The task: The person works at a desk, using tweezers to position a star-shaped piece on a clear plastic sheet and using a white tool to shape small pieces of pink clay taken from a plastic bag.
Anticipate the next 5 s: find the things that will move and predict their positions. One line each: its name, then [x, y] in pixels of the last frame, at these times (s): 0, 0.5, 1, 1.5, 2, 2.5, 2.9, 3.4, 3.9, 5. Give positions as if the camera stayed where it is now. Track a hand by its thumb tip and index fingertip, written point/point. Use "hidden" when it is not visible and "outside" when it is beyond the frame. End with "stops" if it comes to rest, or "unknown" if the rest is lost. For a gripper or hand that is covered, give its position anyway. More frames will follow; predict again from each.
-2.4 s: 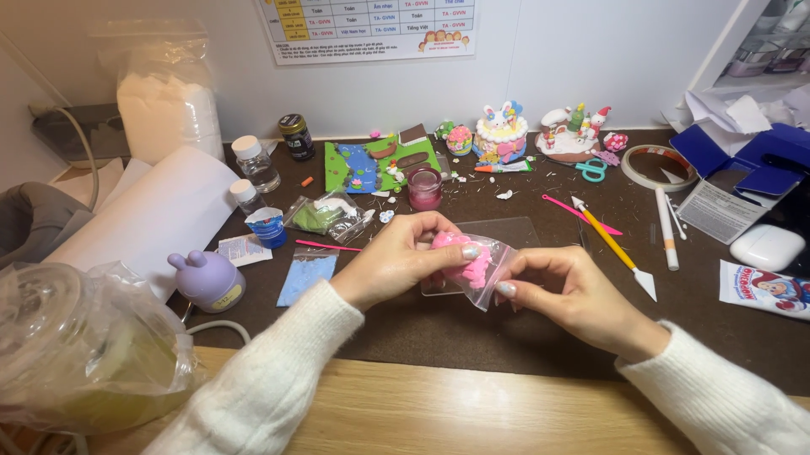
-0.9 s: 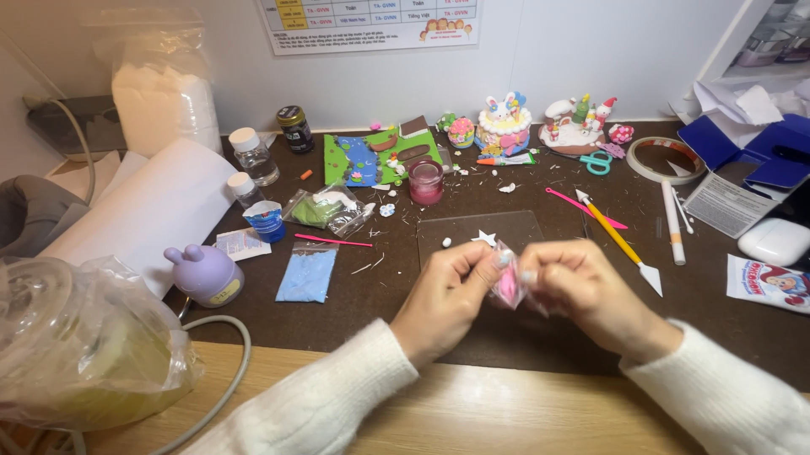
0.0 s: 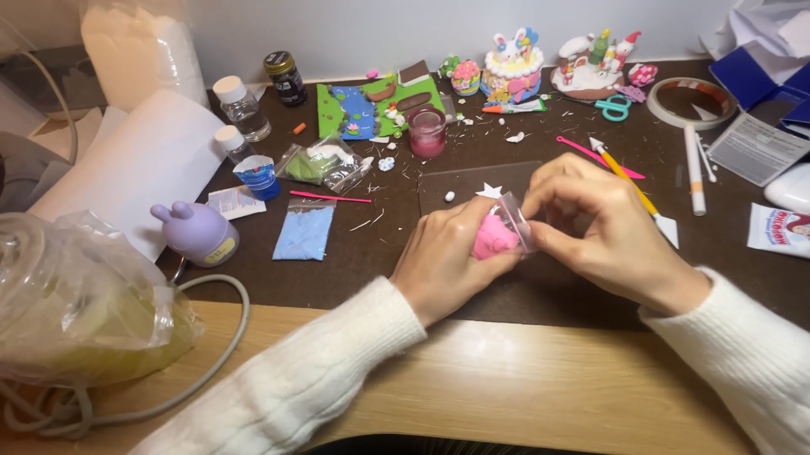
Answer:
small plastic bag of pink clay: [499, 233] [501, 238] [500, 235] [505, 234] [452, 190] [464, 197] [501, 229] [502, 228] [478, 211] [456, 189]
left hand: [521, 254]/[504, 215] [512, 256]/[505, 222] [510, 250]/[503, 220] [503, 250]/[508, 207] [466, 208]/[457, 164] [487, 219]/[470, 176] [520, 253]/[512, 195] [502, 253]/[514, 182] [492, 232]/[485, 180] [485, 209]/[455, 172]
right hand: [522, 226]/[523, 220] [513, 245]/[513, 247] [506, 244]/[505, 246] [506, 245]/[513, 244] [540, 210]/[543, 204] [546, 189]/[536, 180] [513, 233]/[498, 224] [518, 239]/[510, 238] [548, 196]/[541, 189] [541, 204]/[527, 202]

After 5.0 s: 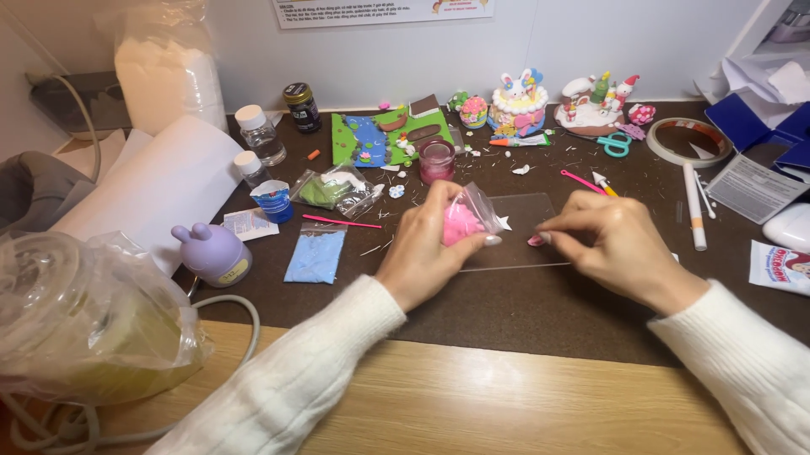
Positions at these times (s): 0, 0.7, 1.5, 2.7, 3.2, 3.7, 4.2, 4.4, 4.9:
small plastic bag of pink clay: [467, 219] [493, 265] [487, 257] [448, 224] [343, 219] stops
left hand: [494, 238]/[465, 202] [502, 227]/[498, 235] [492, 216]/[494, 221] [456, 222]/[459, 225] [456, 230]/[452, 215] [444, 221]/[446, 220] [455, 233]/[465, 226] [455, 233]/[465, 225] [456, 231]/[458, 226]
right hand: [548, 234]/[534, 232] [519, 256]/[510, 254] [517, 255]/[513, 256] [532, 237]/[523, 225] [529, 231]/[514, 214] [541, 192]/[524, 183] [533, 278]/[521, 221] [539, 271]/[523, 224] [534, 299]/[513, 253]

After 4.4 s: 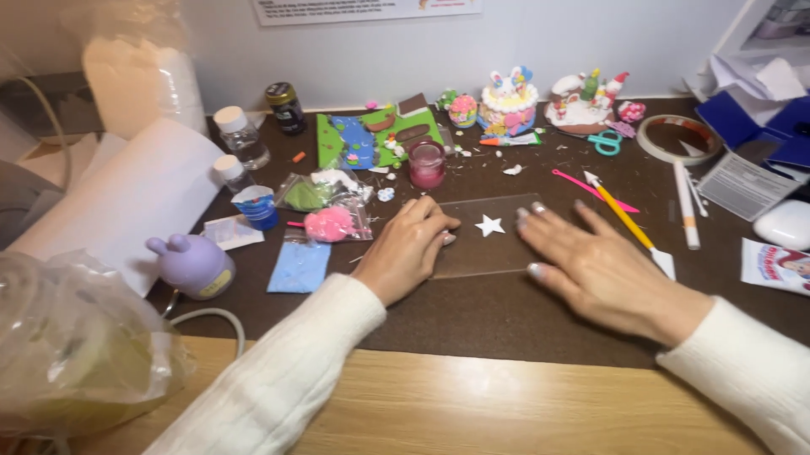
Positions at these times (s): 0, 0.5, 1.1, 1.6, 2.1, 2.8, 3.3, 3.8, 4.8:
left hand: [448, 234]/[458, 225] [449, 232]/[451, 227] [451, 234]/[454, 231] [449, 233]/[455, 228] [445, 233]/[452, 227] [451, 233]/[455, 226] [451, 232]/[454, 227] [458, 228]/[434, 239] [459, 229]/[443, 231]
right hand: [535, 271]/[517, 224] [530, 300]/[508, 253] [540, 282]/[518, 234] [529, 297]/[506, 248] [537, 268]/[511, 228] [539, 277]/[514, 229] [563, 246]/[538, 198] unknown

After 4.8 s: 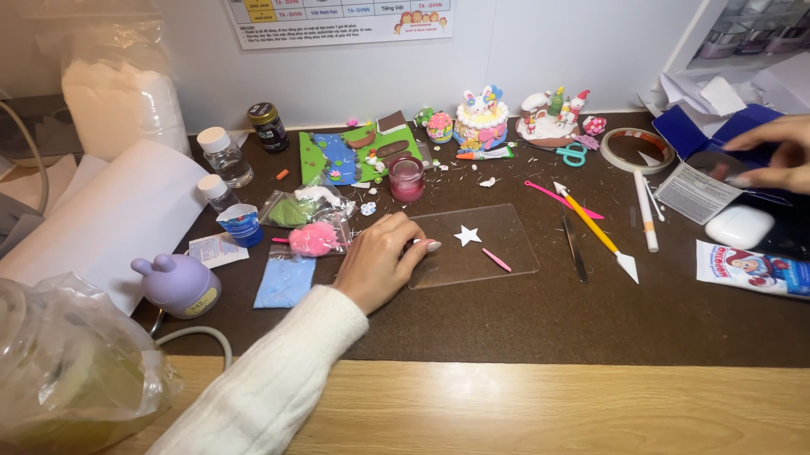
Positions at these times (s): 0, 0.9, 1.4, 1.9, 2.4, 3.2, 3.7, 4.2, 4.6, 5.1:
small piece of pink clay: [496, 259] [496, 259] [496, 259] [486, 257] [464, 263] [426, 272] stops
dark blue jar with silver lid: [732, 164] [731, 95] [586, 197] [603, 202] [589, 206] [542, 166] stops
yellow sculpting tool with white tips: [595, 229] [595, 229] [595, 229] [595, 229] [595, 229] [595, 229] [607, 240] [505, 185] [500, 188] [503, 192]
clear plastic sheet: [468, 245] [468, 245] [468, 245] [468, 245] [468, 245] [468, 245] [468, 245] [470, 248] [474, 265] [474, 266]
open blue and silver cardboard box: [709, 171] [702, 156] stops
left hand: [433, 243]/[419, 246] [427, 243]/[429, 240] [472, 265]/[472, 244] [484, 257]/[468, 253] [436, 259]/[438, 259] [425, 241]/[425, 225] [452, 252]/[450, 231] [461, 266]/[442, 213] [463, 286]/[460, 221] [462, 289]/[456, 226]
right hand: [737, 182]/[723, 144] [742, 105]/[734, 44] [605, 187]/[579, 162] [633, 165]/[581, 178] [612, 162]/[565, 176] [539, 168]/[555, 127] [620, 245]/[645, 259] [523, 196]/[523, 188] [505, 215]/[509, 216] [502, 215]/[498, 217]

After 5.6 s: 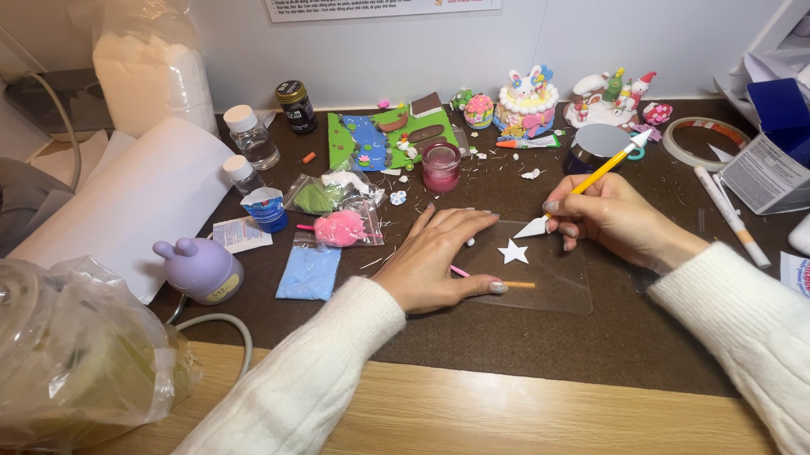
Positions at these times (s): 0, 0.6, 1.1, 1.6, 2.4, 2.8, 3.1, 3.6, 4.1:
white star-shaped piece: [513, 253] [513, 253] [513, 253] [513, 253] [512, 214] [447, 144] [441, 151] stops
yellow sculpting tool with white tips: [587, 182] [589, 183] [588, 185] [590, 187] [607, 176] [603, 177] [624, 163] [712, 227] [703, 226]
tiny white clay ball: [470, 241] [470, 241] [470, 241] [470, 241] [470, 241] [470, 241] [470, 241] [470, 236] [338, 163]
left hand: [500, 289]/[495, 220] [507, 261]/[510, 228] [495, 250]/[510, 235] [488, 240]/[504, 225] [489, 207]/[491, 208] [440, 145]/[439, 144] [424, 142]/[416, 120] [471, 231]/[464, 228] [339, 164]/[342, 165]
right hand: [547, 209]/[543, 211] [547, 207]/[542, 210] [545, 210]/[539, 213] [546, 215]/[540, 217] [568, 189]/[558, 192] [562, 191]/[551, 195] [589, 174]/[595, 199] [693, 191]/[738, 197] [532, 314]/[548, 269]

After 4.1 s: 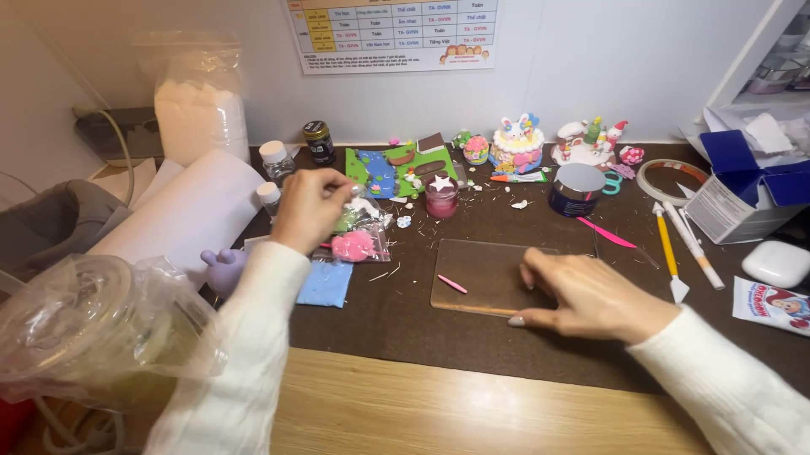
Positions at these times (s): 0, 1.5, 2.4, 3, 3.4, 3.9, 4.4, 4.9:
small piece of pink clay: [452, 283] [512, 261] hidden hidden hidden hidden [497, 270] [498, 267]
dark blue jar with silver lid: [576, 190] [595, 179] [506, 260] [508, 252] [509, 257] [507, 235] [555, 201] [571, 204]
tiny white clay ball: [353, 188] [323, 266] stops
left hand: [354, 189]/[357, 190] [497, 258]/[506, 248] [472, 288]/[468, 240] [474, 285]/[470, 240] [475, 291]/[468, 241] [481, 302]/[467, 241] [482, 303]/[471, 237] [494, 276]/[493, 273]
right hand: [518, 323]/[532, 284] [575, 197]/[597, 148] [495, 280]/[482, 223] [500, 281]/[488, 222] [498, 285]/[491, 226] [498, 272]/[492, 216] [562, 189]/[549, 179] [606, 203]/[561, 181]

